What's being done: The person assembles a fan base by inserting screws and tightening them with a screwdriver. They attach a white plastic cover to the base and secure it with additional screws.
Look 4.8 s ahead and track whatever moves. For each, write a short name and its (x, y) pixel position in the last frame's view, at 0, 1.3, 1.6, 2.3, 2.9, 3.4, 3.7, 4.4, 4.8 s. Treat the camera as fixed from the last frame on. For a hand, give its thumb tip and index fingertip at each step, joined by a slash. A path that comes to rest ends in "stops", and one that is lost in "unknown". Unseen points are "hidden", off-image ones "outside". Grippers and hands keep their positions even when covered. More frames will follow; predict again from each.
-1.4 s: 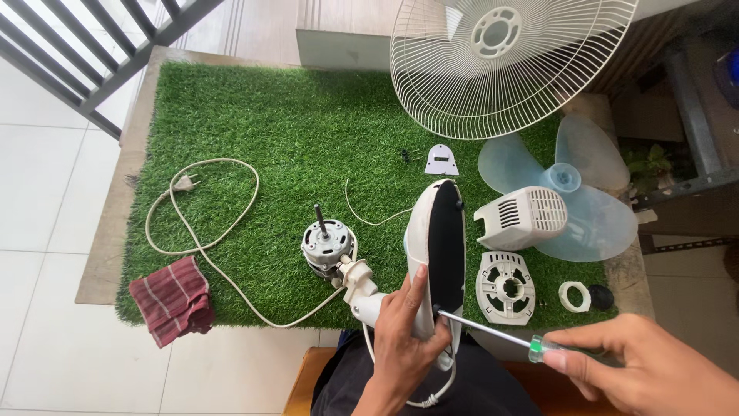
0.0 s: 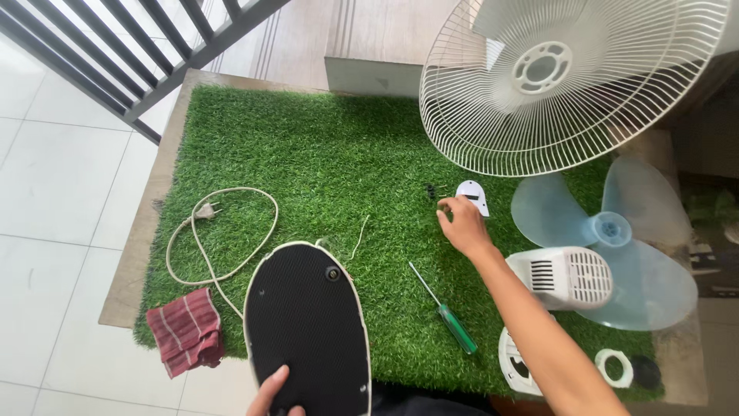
white fan base with black bottom plate and attached motor: (307, 335) (287, 347) (291, 356) (292, 344) (295, 338) (299, 328) (303, 313) (309, 307) (307, 289)
small black rubber foot: (431, 196) (364, 372) (349, 374) (346, 378) (352, 370) (353, 366) (352, 364) (358, 359) (353, 343)
left hand: (289, 392)/(270, 362) (329, 405)/(293, 374) (335, 409)/(308, 381) (338, 401)/(329, 385) (342, 394)/(337, 375) (348, 387)/(337, 366) (350, 375)/(340, 356) (354, 366)/(344, 352) (351, 355)/(340, 338)
right hand: (440, 212)/(441, 206) (367, 395)/(363, 365) (358, 395)/(346, 366) (357, 389)/(352, 363) (362, 380)/(361, 356) (367, 373)/(371, 349) (382, 349)/(377, 335) (443, 199)/(443, 192) (430, 243)/(431, 234)

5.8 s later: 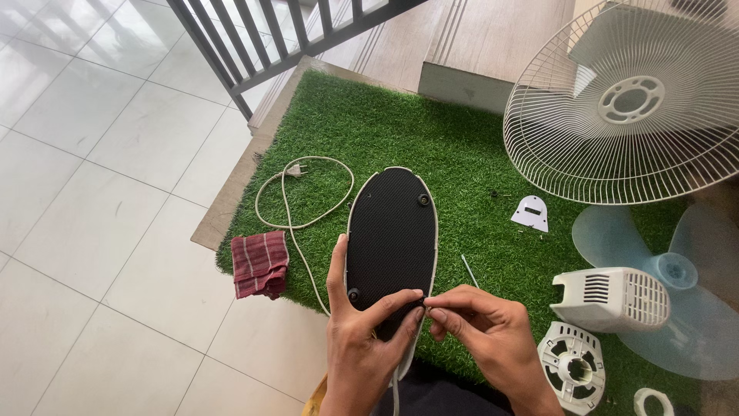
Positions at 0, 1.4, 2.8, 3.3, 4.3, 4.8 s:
right hand: (441, 316)/(428, 303) (429, 314)/(423, 293) (432, 315)/(426, 298) (427, 316)/(424, 298) (428, 311)/(421, 295) (424, 310)/(423, 298)

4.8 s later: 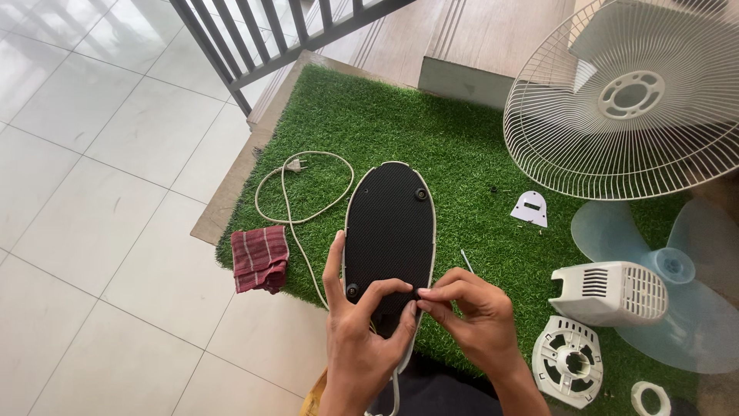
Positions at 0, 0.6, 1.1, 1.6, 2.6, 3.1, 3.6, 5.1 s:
green-handled screwdriver: (468, 262) (468, 262) (468, 262) (468, 262) (468, 262) (468, 262) (482, 289) (528, 330)
right hand: (424, 306)/(423, 294) (422, 307)/(417, 290) (419, 313)/(419, 294) (420, 307)/(417, 292) (423, 307)/(415, 293) (419, 306)/(420, 289) (478, 292)/(478, 285) (580, 349)/(588, 315)

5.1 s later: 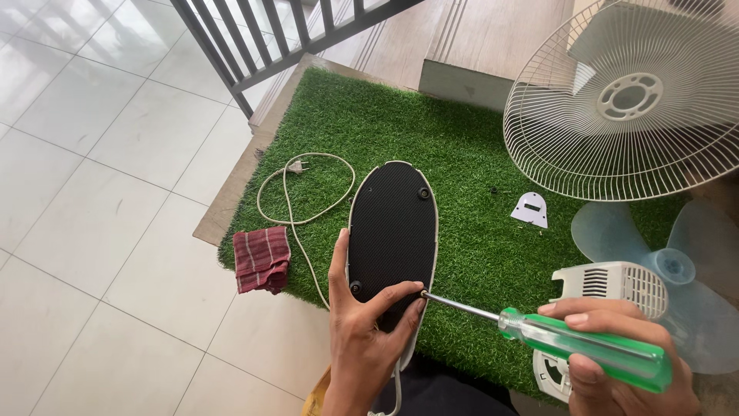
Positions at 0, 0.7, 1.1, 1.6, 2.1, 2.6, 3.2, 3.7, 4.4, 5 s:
white fan base with black bottom plate and attached motor: (393, 247) (392, 250) (394, 250) (396, 254) (403, 255) (409, 256) (420, 263) (417, 262) (415, 260) (429, 269)
green-handled screwdriver: (525, 327) (490, 342) (484, 329) (511, 356) (513, 360) (530, 353) (540, 365) (543, 371) (537, 368) (550, 376)
small black rubber foot: (423, 294) (422, 296) (423, 295) (427, 299) (434, 300) (439, 302) (450, 309) (447, 307) (445, 307) (458, 316)
small metal screw: (424, 294) (423, 297) (424, 301) (428, 314) (436, 305) (440, 301) (451, 310) (449, 310) (447, 307) (459, 317)
left hand: (420, 305)/(417, 286) (421, 307)/(416, 287) (424, 307)/(419, 287) (426, 311)/(423, 292) (435, 313)/(431, 297) (439, 315)/(435, 298) (450, 320)/(445, 306) (446, 321)/(442, 304) (443, 317)/(440, 303) (453, 328)/(436, 271)
right hand: (577, 347)/(585, 313) (508, 369)/(511, 301) (487, 349)/(509, 288) (546, 393)/(556, 309) (533, 389)/(520, 363) (560, 398)/(556, 336) (568, 407)/(571, 364) (557, 403)/(574, 362) outside/(563, 394) outside/(577, 395)

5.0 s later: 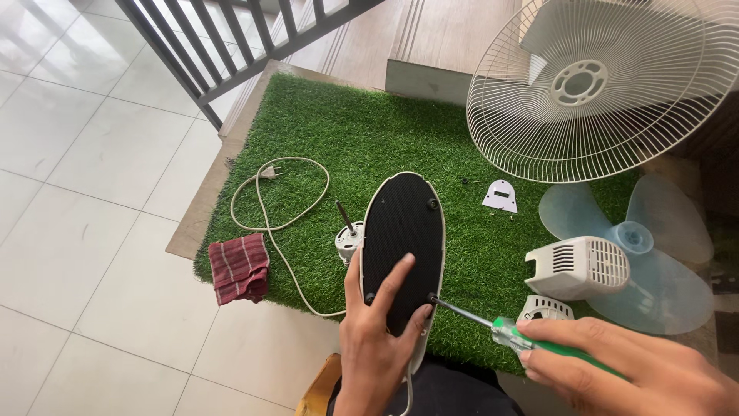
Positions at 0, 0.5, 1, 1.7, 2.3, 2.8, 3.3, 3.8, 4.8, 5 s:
white fan base with black bottom plate and attached motor: (402, 257) (409, 259) (424, 260) (456, 291) (463, 290) (461, 280) (462, 284) (463, 281) (364, 242) (329, 230)
green-handled screwdriver: (514, 337) (527, 348) (541, 360) (562, 388) (560, 389) (558, 379) (564, 377) (559, 369) (519, 293) (462, 296)
small black rubber foot: (432, 298) (440, 300) (453, 303) (481, 329) (483, 326) (484, 320) (483, 324) (484, 320) (402, 279) (365, 262)
small metal screw: (433, 298) (439, 301) (451, 304) (475, 332) (477, 330) (474, 325) (478, 329) (477, 326) (402, 279) (365, 262)
left hand: (428, 310)/(408, 258) (434, 312)/(414, 257) (446, 315)/(428, 266) (457, 326)/(422, 259) (459, 326)/(426, 258) (461, 319)/(427, 250) (463, 323)/(429, 251) (463, 320)/(428, 251) (368, 273)/(347, 229) (336, 258)/(282, 213)
right hand: (550, 383)/(541, 355) (566, 402)/(542, 355) (573, 394)/(571, 358) (601, 414)/(588, 377) outside/(577, 379) outside/(586, 382) (572, 406)/(568, 383) (573, 415)/(573, 360) (516, 322)/(511, 310) (459, 319)/(455, 308)

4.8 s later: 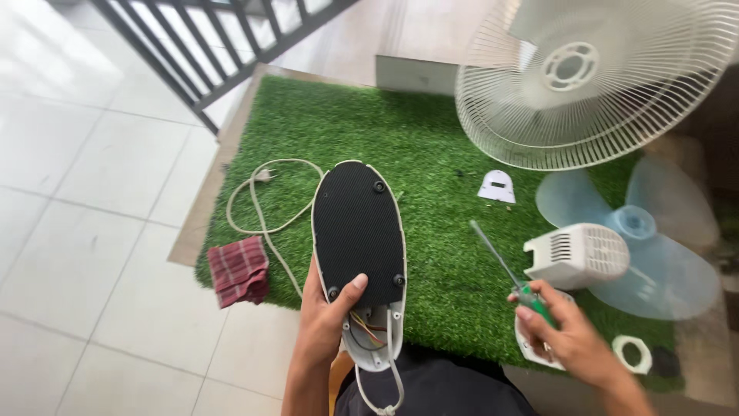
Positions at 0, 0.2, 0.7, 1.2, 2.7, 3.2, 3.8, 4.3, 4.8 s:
white fan base with black bottom plate and attached motor: (358, 245) (320, 236) (309, 234) (335, 247) (376, 247) (375, 278) stops
green-handled screwdriver: (518, 287) (463, 291) (452, 278) (450, 277) (438, 232) hidden hidden hidden hidden
small black rubber foot: (398, 280) (359, 266) (349, 263) (373, 282) (407, 279) hidden hidden hidden hidden
small metal screw: (398, 280) (359, 266) (366, 274) (373, 282) (407, 279) hidden hidden hidden hidden
small black rubber foot: (456, 173) (456, 173) (456, 173) (456, 173) (435, 180) (356, 233) (345, 228) (350, 227) (352, 226)
left hand: (364, 277)/(341, 232) (329, 264)/(271, 221) (348, 267)/(262, 219) (340, 274)/(286, 233) (366, 235)/(343, 183) (357, 240)/(344, 202) (349, 236)/(346, 217) (352, 235)/(350, 221) (350, 236)/(349, 224)
right hand: (519, 314)/(513, 302) (462, 313)/(458, 302) (464, 314)/(470, 282) (449, 299)/(455, 268) (439, 195)/(437, 177) (370, 244)/(363, 220) (358, 241)/(357, 220) (364, 236)/(364, 222) (367, 236)/(366, 223)

